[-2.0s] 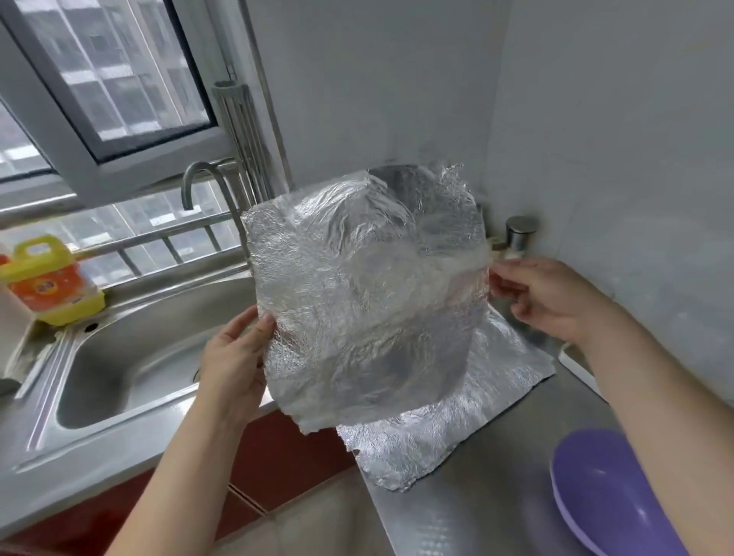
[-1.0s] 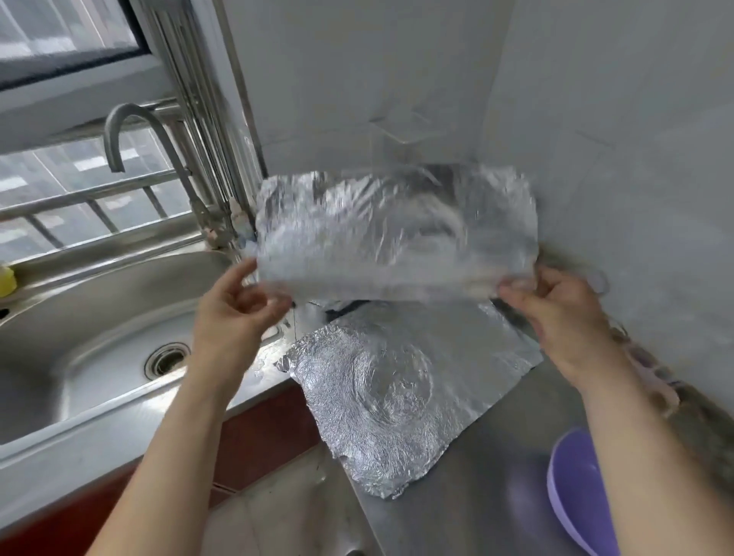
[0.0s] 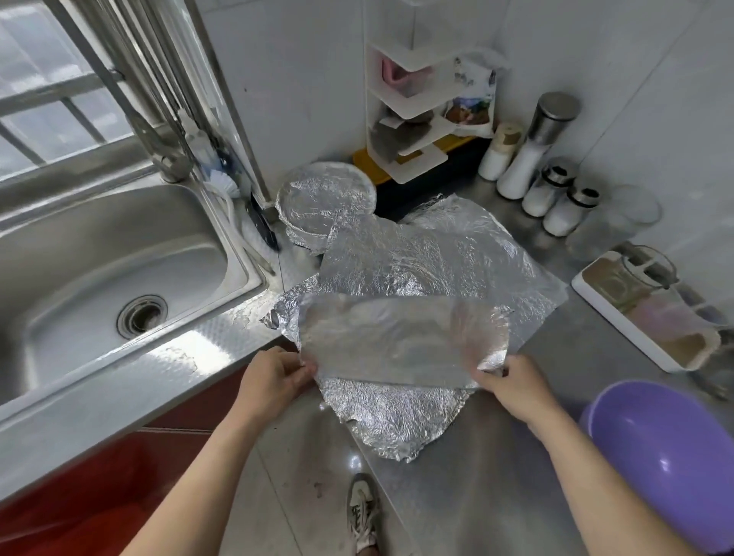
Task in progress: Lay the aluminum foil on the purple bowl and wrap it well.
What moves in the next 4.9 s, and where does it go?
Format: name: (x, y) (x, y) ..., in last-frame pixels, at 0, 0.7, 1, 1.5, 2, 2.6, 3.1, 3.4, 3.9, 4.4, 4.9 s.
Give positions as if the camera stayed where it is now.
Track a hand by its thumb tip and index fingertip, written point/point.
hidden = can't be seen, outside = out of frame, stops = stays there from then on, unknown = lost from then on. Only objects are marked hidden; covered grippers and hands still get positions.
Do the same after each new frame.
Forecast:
square aluminum foil sheet: (404, 307) (412, 310) (414, 322) (414, 318) (418, 317) (420, 319) (416, 324) (412, 330) (422, 330) (552, 372) outside
purple plastic bowl: (665, 461) (665, 461) (665, 461) (665, 461) (665, 461) (665, 461) (665, 461) (665, 461) (665, 461) (665, 461) (683, 498)
left hand: (314, 367)/(311, 380) (331, 376)/(305, 397) (341, 396)/(315, 418) (429, 376)/(418, 332) (428, 385)/(412, 340) (422, 396)/(406, 349) (411, 392)/(399, 345) (375, 433)/(390, 384) (375, 392)/(385, 383) (402, 465)/(456, 393) (623, 497)/(560, 460)
right hand: (470, 374)/(488, 388) (494, 365)/(500, 375) (501, 364)/(506, 370) (503, 364)/(516, 355) (427, 380)/(438, 339) (433, 381)/(456, 339) (463, 383)/(486, 347) (459, 384)/(484, 349) (426, 411)/(417, 378) (566, 410)/(535, 395) outside

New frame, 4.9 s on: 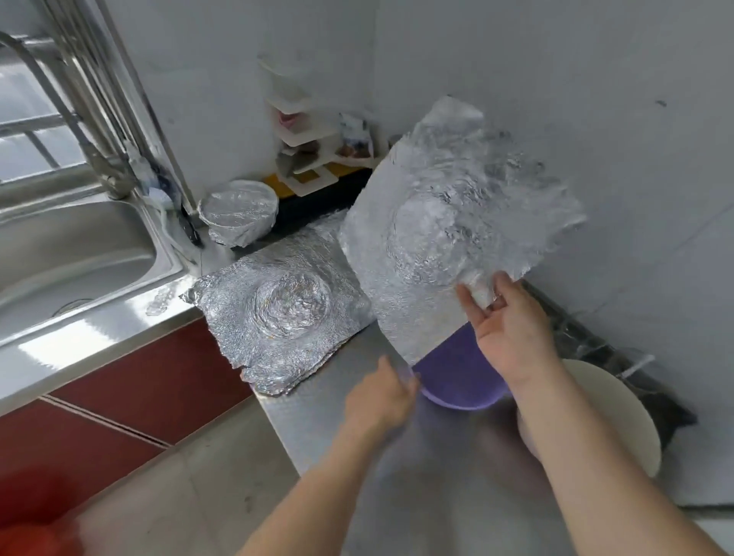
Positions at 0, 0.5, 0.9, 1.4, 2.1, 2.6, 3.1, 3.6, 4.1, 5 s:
square aluminum foil sheet: (447, 224) (474, 261) (419, 254) (392, 352) (455, 217) (386, 323) (388, 368) (391, 372) (391, 373) (391, 364)
purple plastic bowl: (459, 373) (389, 365) (397, 376) (397, 376) (397, 376) (397, 376) hidden hidden hidden hidden
left hand: (417, 373)/(390, 365) (355, 386)/(348, 387) (328, 333)/(335, 334) (320, 412)/(295, 365) (356, 368)/(342, 353) (348, 399)/(302, 376) (303, 404)/(279, 365) (401, 425)/(404, 388) (396, 428)/(391, 421) (379, 434)/(380, 426)
right hand: (494, 271)/(494, 276) (508, 292)/(506, 296) (449, 317)/(433, 307) (415, 415)/(408, 369) (477, 317)/(468, 322) (446, 382)/(450, 384) (456, 410)/(461, 413) (460, 426)/(464, 429) (475, 405)/(479, 409) (420, 419)/(414, 426)

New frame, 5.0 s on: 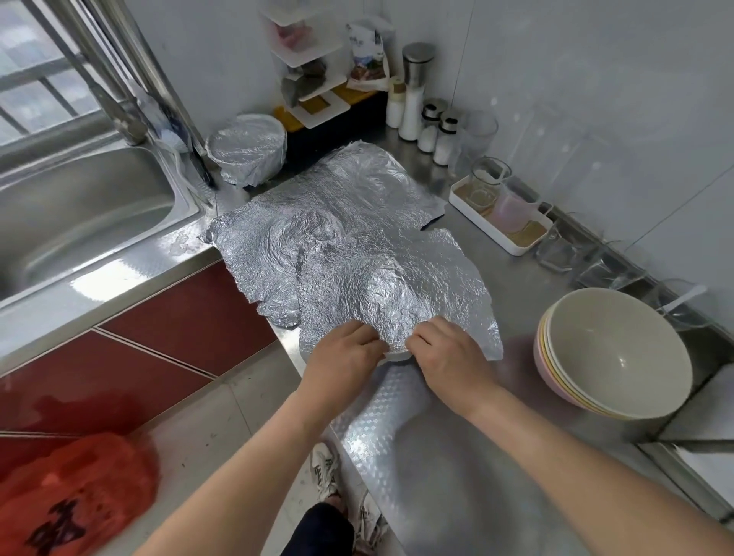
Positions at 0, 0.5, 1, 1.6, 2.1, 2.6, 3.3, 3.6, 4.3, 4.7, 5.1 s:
square aluminum foil sheet: (396, 296) (380, 320) (373, 319) (372, 322) (374, 319) (398, 321) (398, 320) (399, 320) (396, 318) stops
left hand: (383, 362)/(383, 355) (347, 404)/(351, 402) (370, 398)/(367, 403) (367, 401)/(375, 390) (370, 384)/(374, 384) (354, 389)/(369, 382) (363, 389)/(376, 383) (378, 382)/(383, 377) (361, 379)/(363, 376) (384, 386)/(382, 384) (388, 385)/(386, 379)
right hand: (424, 349)/(418, 356) (404, 397)/(398, 392) (386, 391)/(389, 393) (375, 381)/(377, 373) (384, 381)/(393, 382) (370, 387)/(373, 386) (395, 383)/(401, 381) (384, 383)/(391, 378) (374, 380)/(374, 378) (387, 383)/(386, 381) (391, 384)/(394, 384)

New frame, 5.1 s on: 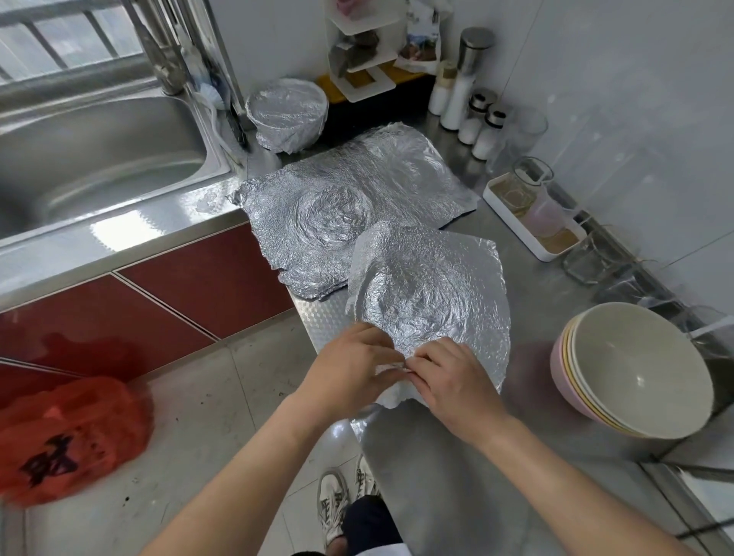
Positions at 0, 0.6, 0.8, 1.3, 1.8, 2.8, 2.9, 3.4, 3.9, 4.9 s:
square aluminum foil sheet: (427, 300) (425, 301) (425, 304) (428, 300) (434, 314) (429, 311) (428, 313) (424, 317) (425, 318) (414, 321)
left hand: (408, 368)/(404, 363) (390, 372)/(383, 368) (376, 366)/(380, 359) (373, 359)/(378, 361) (378, 352)/(376, 356) (372, 362)/(381, 356) (365, 360)/(377, 352) (373, 351)/(375, 346) (374, 354)/(378, 348) (361, 357)/(378, 344)
right hand: (408, 368)/(411, 368) (399, 371)/(396, 368) (387, 368)/(384, 363) (396, 363)/(396, 362) (389, 364)/(386, 363) (389, 366)/(391, 362) (391, 368)/(392, 361) (372, 358)/(377, 353) stops

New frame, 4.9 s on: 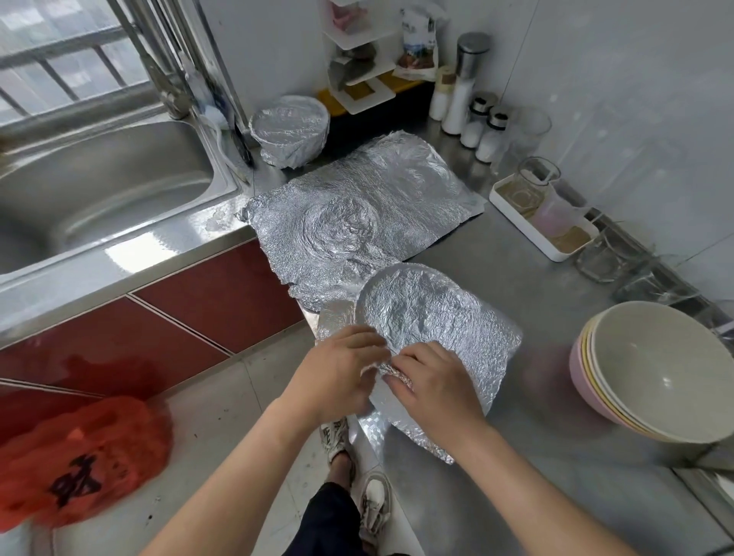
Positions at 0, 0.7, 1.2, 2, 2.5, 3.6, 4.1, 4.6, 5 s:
left hand: (375, 369)/(391, 355) (373, 367)/(381, 362) (388, 377)/(390, 373) (395, 374)/(393, 372) (382, 367)/(388, 362) (392, 374)/(394, 370) (408, 381)/(401, 372) (403, 380)/(403, 378) (396, 377)/(394, 375)
right hand: (388, 371)/(392, 365) (381, 373)/(387, 370) (393, 384)/(394, 374) (395, 377)/(400, 375) (394, 385)/(396, 378) (402, 380)/(403, 380) (407, 382)/(409, 372) (411, 380)/(415, 384) (425, 394)/(427, 390)

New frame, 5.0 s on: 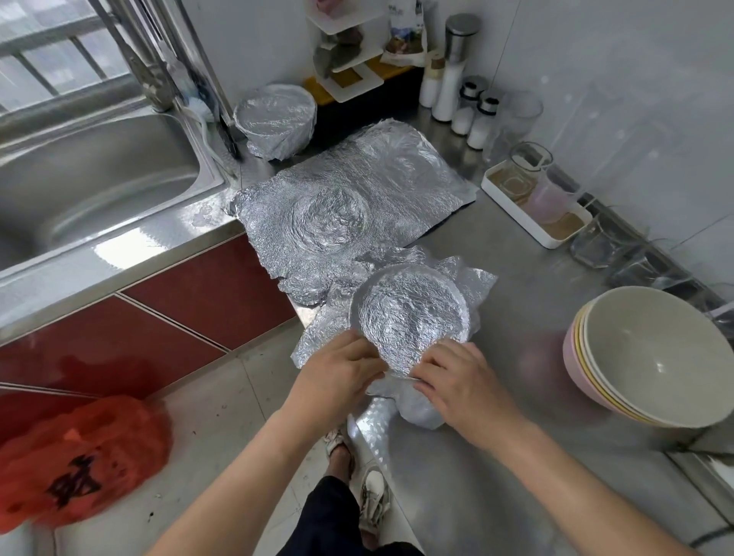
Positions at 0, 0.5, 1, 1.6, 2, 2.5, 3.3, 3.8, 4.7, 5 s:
square aluminum foil sheet: (408, 319) (390, 327) (389, 331) (405, 342) (406, 342) (408, 331) (402, 323) (406, 321) (397, 327) (393, 326)
left hand: (387, 370)/(385, 368) (423, 391)/(418, 380) (441, 379)/(430, 332) (404, 352)/(400, 315) (383, 348)/(385, 311) (373, 332)/(369, 282) (339, 310)/(335, 282) (353, 309)/(353, 276) (464, 356)/(451, 310) (460, 357)/(455, 312)
right hand: (417, 386)/(420, 382) (459, 361)/(438, 345) (455, 330)/(459, 329) (473, 334)/(470, 332) (463, 328)/(465, 299) (452, 324)/(453, 310) (458, 306)/(455, 287) (460, 306)/(484, 282) (469, 289)/(465, 283) (449, 294)/(443, 288)

